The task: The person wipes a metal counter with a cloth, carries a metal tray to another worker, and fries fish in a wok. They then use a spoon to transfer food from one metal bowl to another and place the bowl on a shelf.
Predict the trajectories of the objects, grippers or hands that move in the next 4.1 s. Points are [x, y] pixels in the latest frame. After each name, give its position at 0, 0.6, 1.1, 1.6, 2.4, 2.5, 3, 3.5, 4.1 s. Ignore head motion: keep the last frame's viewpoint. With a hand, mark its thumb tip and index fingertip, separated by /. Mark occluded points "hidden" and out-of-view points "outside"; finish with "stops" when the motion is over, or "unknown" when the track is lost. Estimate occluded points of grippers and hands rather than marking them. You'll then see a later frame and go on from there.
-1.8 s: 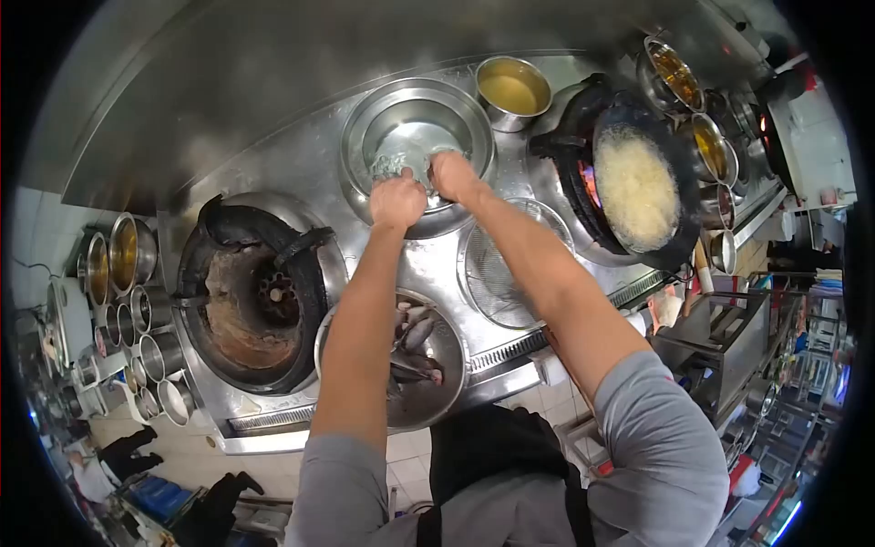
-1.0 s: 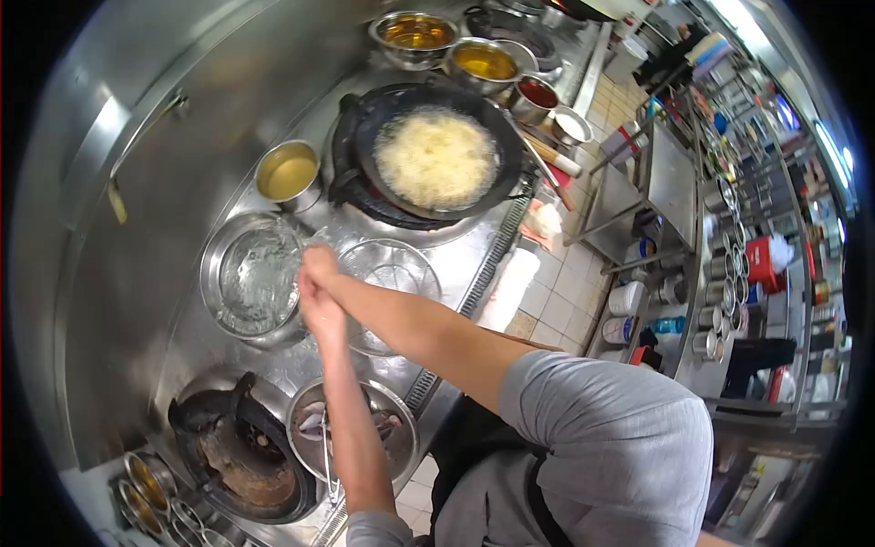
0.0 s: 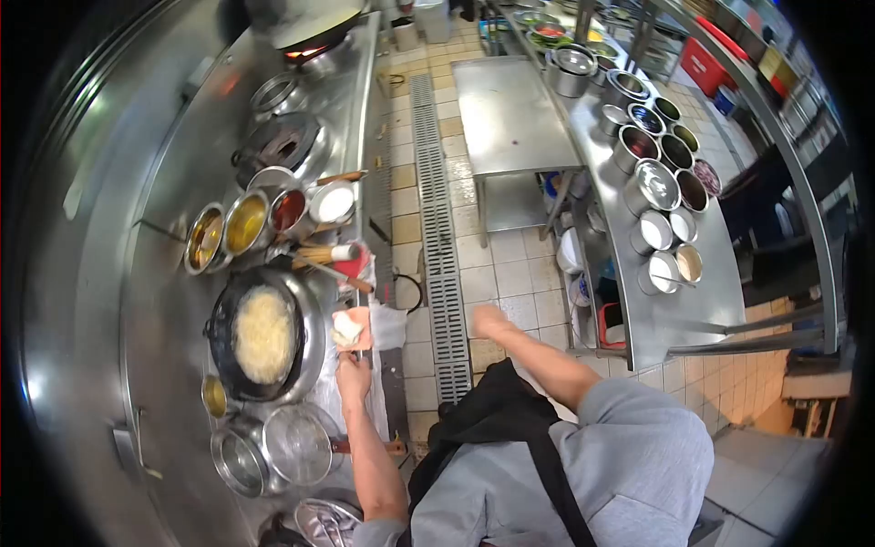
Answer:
yellow cloth: hidden hidden [586, 31] [586, 31] [586, 31] [586, 31] [586, 31] [592, 33] [504, 12]
left hand: [362, 360]/[354, 360] [404, 300]/[400, 301] [413, 234]/[410, 229] [436, 129]/[434, 126] [437, 40]/[437, 41] [456, 26]/[457, 25] [546, 5]/[548, 3] [586, 30]/[589, 30] outside/[506, 1]
right hand: [476, 327]/[479, 323] [547, 299]/[547, 303] [561, 278]/[564, 282] [554, 298]/[553, 300] [501, 96]/[501, 97] [496, 96]/[497, 97] [486, 89]/[489, 92] [436, 62]/[437, 67] [505, 20]/[513, 24]

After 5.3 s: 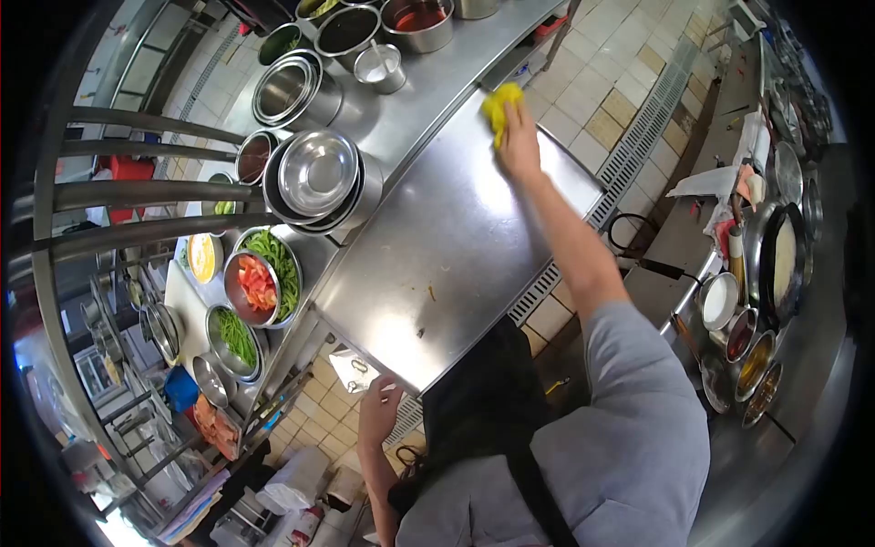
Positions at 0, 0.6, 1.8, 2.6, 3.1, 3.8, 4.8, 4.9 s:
yellow cloth: [502, 108] [447, 134] [422, 214] [410, 309] [369, 363] [389, 372] [401, 407] [392, 394]
left hand: [401, 388]/[392, 378] [406, 382]/[397, 374] [393, 402]/[385, 396] [383, 421]/[381, 416] [373, 421]/[371, 413] [406, 407]/[403, 388] [399, 406]/[399, 393] [393, 405]/[393, 394]
right hand: [497, 128]/[498, 112] [450, 163]/[443, 147] [441, 224]/[438, 211] [430, 326]/[412, 311] [397, 365]/[374, 367] [414, 391]/[394, 375] [397, 406]/[395, 394] [400, 386]/[395, 369]

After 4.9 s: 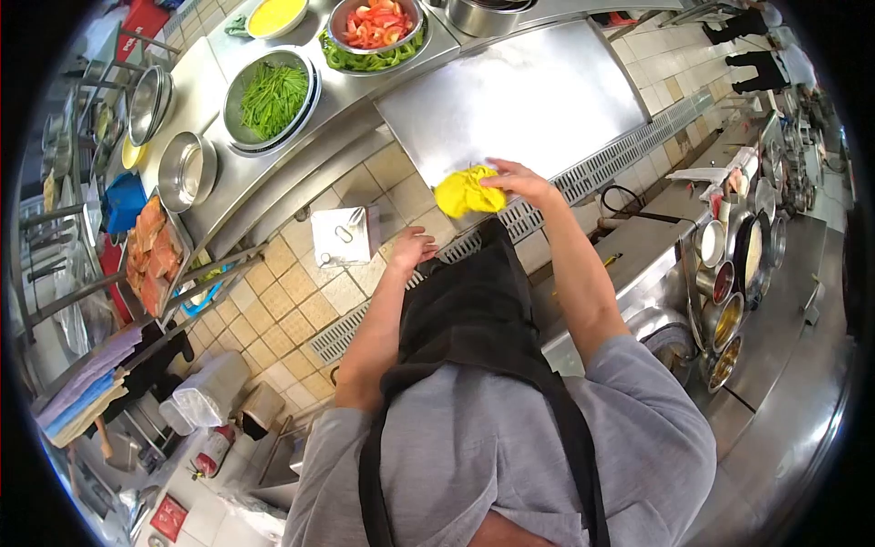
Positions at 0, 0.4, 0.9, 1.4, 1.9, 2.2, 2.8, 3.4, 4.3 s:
yellow cloth: [469, 193] [435, 179] [493, 49] [532, 108] [454, 176] [455, 196] [465, 218] [499, 226] [494, 239]
rectangular metal tray: hidden hidden [311, 192] [311, 192] [311, 192] [311, 192] [229, 336] [240, 355] [311, 433]
left hand: [430, 237]/[426, 230] [425, 246]/[421, 239] [396, 243]/[391, 240] [409, 229]/[404, 228] [430, 221]/[424, 219] [358, 254]/[369, 246] [252, 371]/[266, 356] [304, 363]/[299, 353] [304, 458]/[303, 462]
right hand: [488, 181]/[479, 169] [451, 205]/[442, 189] [487, 66]/[490, 59] [552, 116]/[545, 101] [468, 204]/[456, 187] [474, 219]/[460, 206] [468, 221]/[467, 219] [498, 222]/[487, 213] [494, 240]/[486, 238]

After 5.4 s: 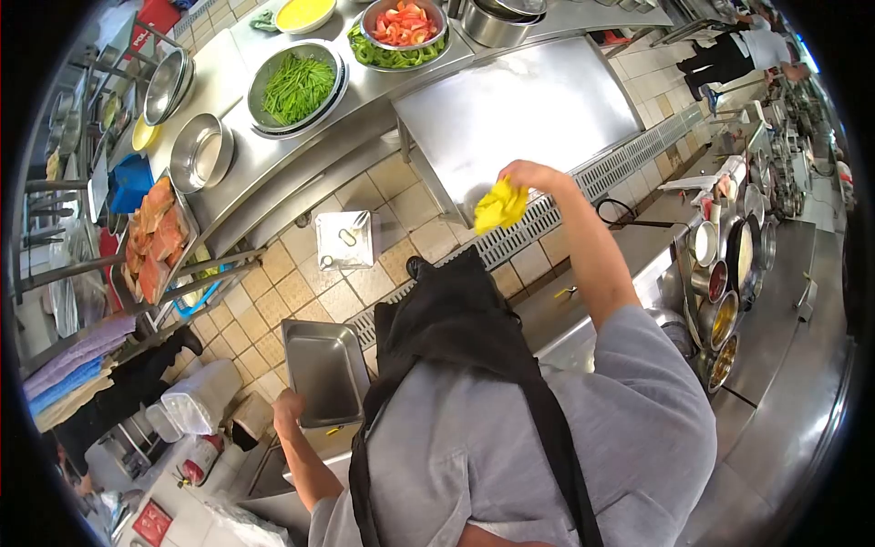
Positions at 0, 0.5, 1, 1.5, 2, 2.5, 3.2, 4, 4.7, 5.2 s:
yellow cloth: [500, 206] [471, 190] [480, 224] [537, 143] [608, 121] [528, 141] [472, 189] [531, 66] [619, 102] [479, 185]
rectangular metal tray: [325, 372] [328, 365] [336, 349] [352, 345] [422, 289] [470, 259] [482, 252] [494, 213] [446, 217] [396, 217]
left hand: [298, 400]/[294, 399] [296, 405]/[291, 401] [297, 383]/[291, 380] [300, 385]/[294, 384] [335, 375]/[322, 375] [380, 380]/[366, 381] [401, 390]/[386, 395] [378, 352]/[372, 361] [356, 355]/[349, 360] [341, 355]/[336, 359]
right hand: [512, 182]/[503, 179] [463, 217]/[456, 193] [467, 211]/[466, 211] [539, 151]/[541, 136] [602, 134]/[603, 123] [552, 148]/[545, 139] [491, 224]/[484, 221] [534, 84]/[528, 70] [613, 110]/[617, 103] [483, 217]/[477, 205]

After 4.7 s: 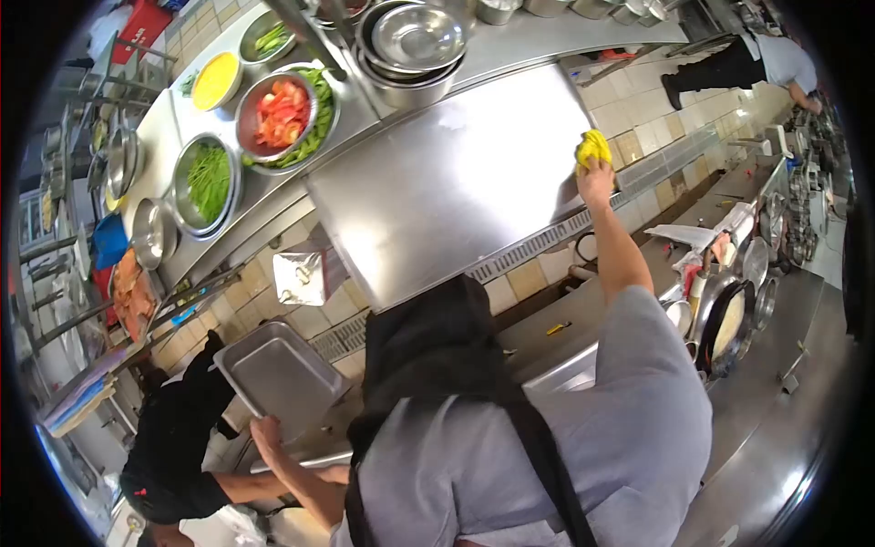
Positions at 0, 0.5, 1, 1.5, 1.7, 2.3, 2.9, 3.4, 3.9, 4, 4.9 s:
yellow cloth: [592, 150] [394, 265] [389, 264] [154, 267] [79, 193] [124, 131] hidden hidden hidden hidden hidden
rectangular metal tray: [280, 380] [271, 371] [257, 373] [255, 377] [249, 381] [281, 261] [673, 151] [717, 145] [741, 116] [740, 107] [733, 74]
left hand: [273, 419]/[270, 419] [266, 413]/[265, 412] [253, 412]/[250, 410] [260, 415]/[259, 413] [255, 421]/[253, 417] [259, 350]/[251, 324] [643, 150]/[633, 147] [698, 131]/[695, 131] [729, 104]/[723, 104] [727, 97]/[722, 98] [722, 65]/[715, 66]
right hand: [575, 169]/[583, 158] [386, 307]/[383, 293] [379, 315]/[377, 305] [134, 299]/[125, 275] [80, 222]/[75, 188] [485, 223]/[477, 212] [685, 275]/[682, 267] [730, 255]/[726, 250] [761, 174]/[757, 170] [763, 164]/[759, 161] [753, 107]/[747, 109]

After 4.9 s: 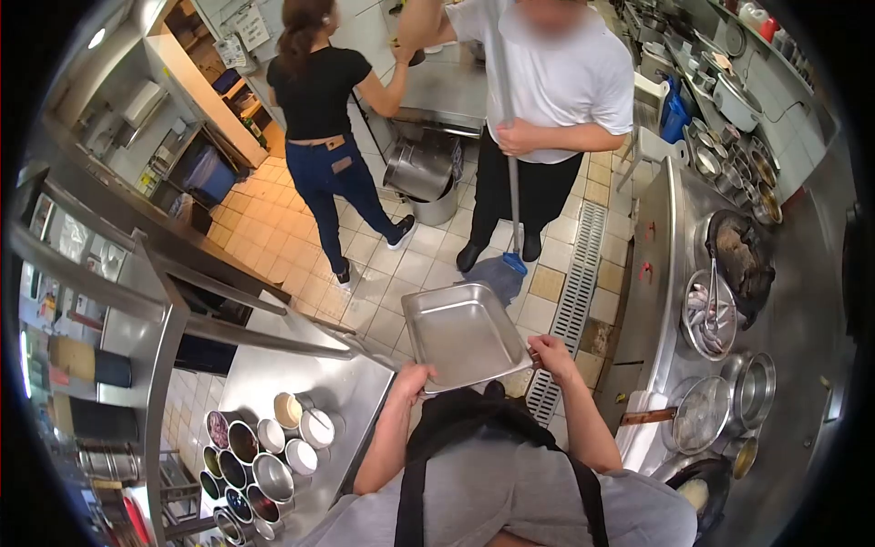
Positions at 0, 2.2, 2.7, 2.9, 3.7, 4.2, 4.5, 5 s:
left hand: [432, 369]/[432, 369] [552, 412]/[548, 405] [565, 498]/[564, 491] [576, 512]/[573, 507] [549, 440]/[557, 437] [528, 459]/[528, 450] [534, 445]/[534, 441] [625, 523]/[631, 522]
right hand: [530, 339]/[527, 347] [577, 497]/[576, 497] [571, 494]/[575, 489] [573, 513]/[576, 505] outside outside outside outside

